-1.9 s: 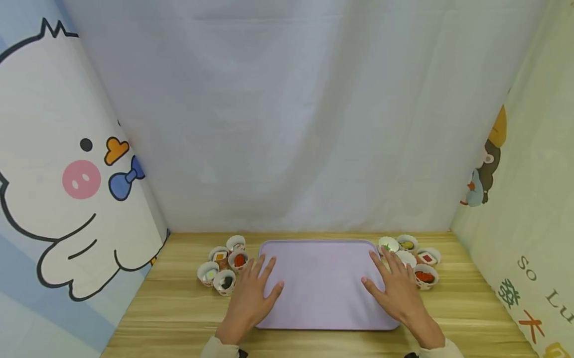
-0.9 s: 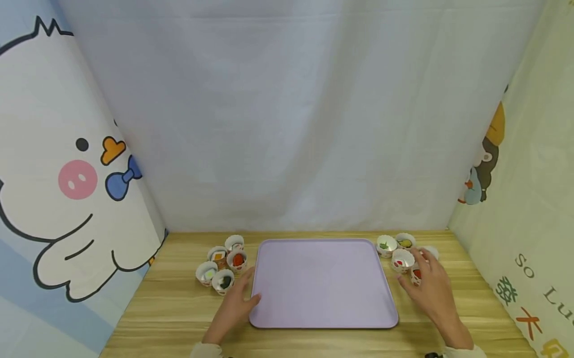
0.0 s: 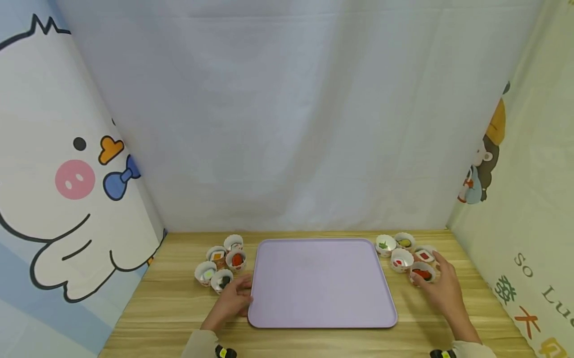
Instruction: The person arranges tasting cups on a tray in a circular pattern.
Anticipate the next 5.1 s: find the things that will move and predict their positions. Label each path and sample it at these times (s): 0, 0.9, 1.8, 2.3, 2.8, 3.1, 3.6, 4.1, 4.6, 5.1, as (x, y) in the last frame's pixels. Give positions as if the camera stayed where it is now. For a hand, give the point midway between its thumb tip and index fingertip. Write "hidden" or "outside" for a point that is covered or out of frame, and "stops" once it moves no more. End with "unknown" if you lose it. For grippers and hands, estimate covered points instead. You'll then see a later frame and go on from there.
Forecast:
white tasting cup with red-orange contents: (422, 274) (422, 275) (423, 274) (412, 262) (394, 252) (377, 244) (351, 240) (334, 242) (323, 245) (318, 245)
right hand: (412, 258) (414, 265) (411, 265) (400, 253) (382, 243) (366, 237) (342, 234) (325, 237) (316, 239) (311, 239)

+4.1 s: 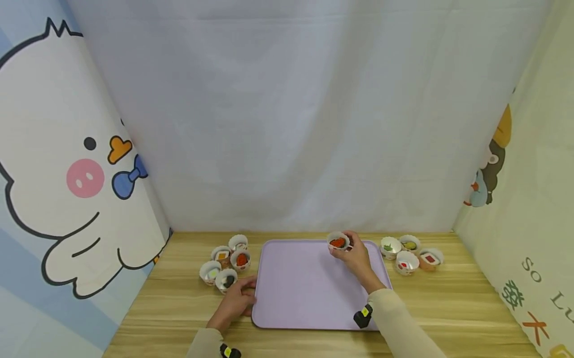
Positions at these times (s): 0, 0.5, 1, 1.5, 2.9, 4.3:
white tasting cup with red-orange contents: (338, 244) (327, 246) (322, 246) stops
right hand: (330, 238) (320, 240) (315, 240) (313, 242) (358, 237) (423, 242)

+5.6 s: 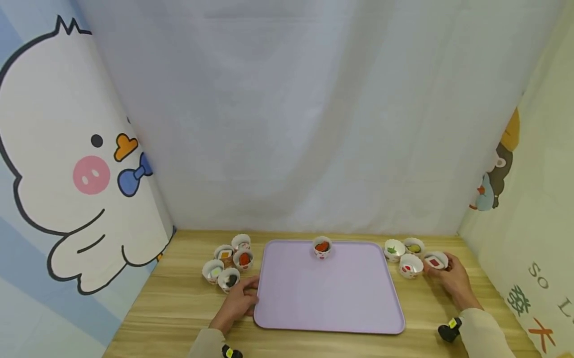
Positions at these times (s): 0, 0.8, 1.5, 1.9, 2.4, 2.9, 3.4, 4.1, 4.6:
pink tasting cup with red-and-white square: (435, 263) (440, 264) (445, 262) (438, 254) (416, 248) (389, 246) (366, 249) (351, 253) (346, 253)
right hand: (422, 256) (426, 256) (431, 254) (425, 247) (405, 241) (380, 239) (357, 243) (345, 246) (339, 247)

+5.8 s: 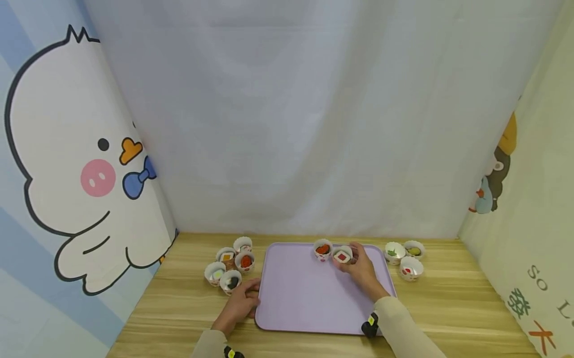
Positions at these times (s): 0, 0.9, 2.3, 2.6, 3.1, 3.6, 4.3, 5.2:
right hand: (338, 249) (355, 239) (401, 244) (409, 245) (408, 249) (402, 251) (404, 256) (401, 262)

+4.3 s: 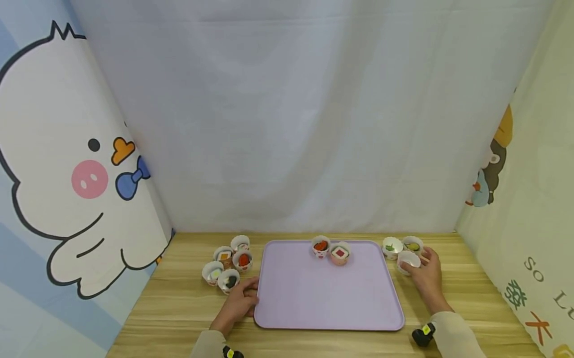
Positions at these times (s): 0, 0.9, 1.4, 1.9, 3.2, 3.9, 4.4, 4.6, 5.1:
white tasting cup with small red piece: (408, 263) (409, 263) (413, 256) (403, 251) (364, 262) (357, 266) stops
right hand: (402, 251) (399, 257) (403, 251) (392, 245) (357, 257) (350, 261) (350, 259) (351, 256) (365, 243)

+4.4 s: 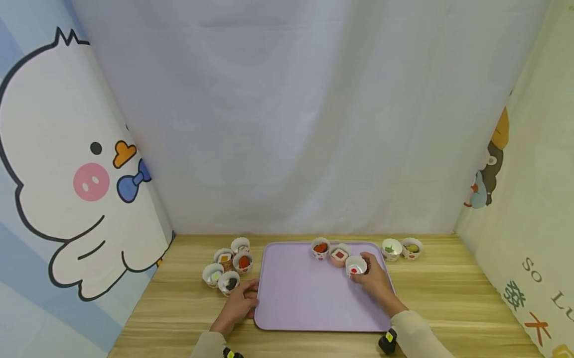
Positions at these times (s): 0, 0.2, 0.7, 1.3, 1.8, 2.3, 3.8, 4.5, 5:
right hand: (349, 261) (351, 258) (365, 244) (392, 230) (404, 232) (406, 240) (402, 245) (406, 245) (404, 249)

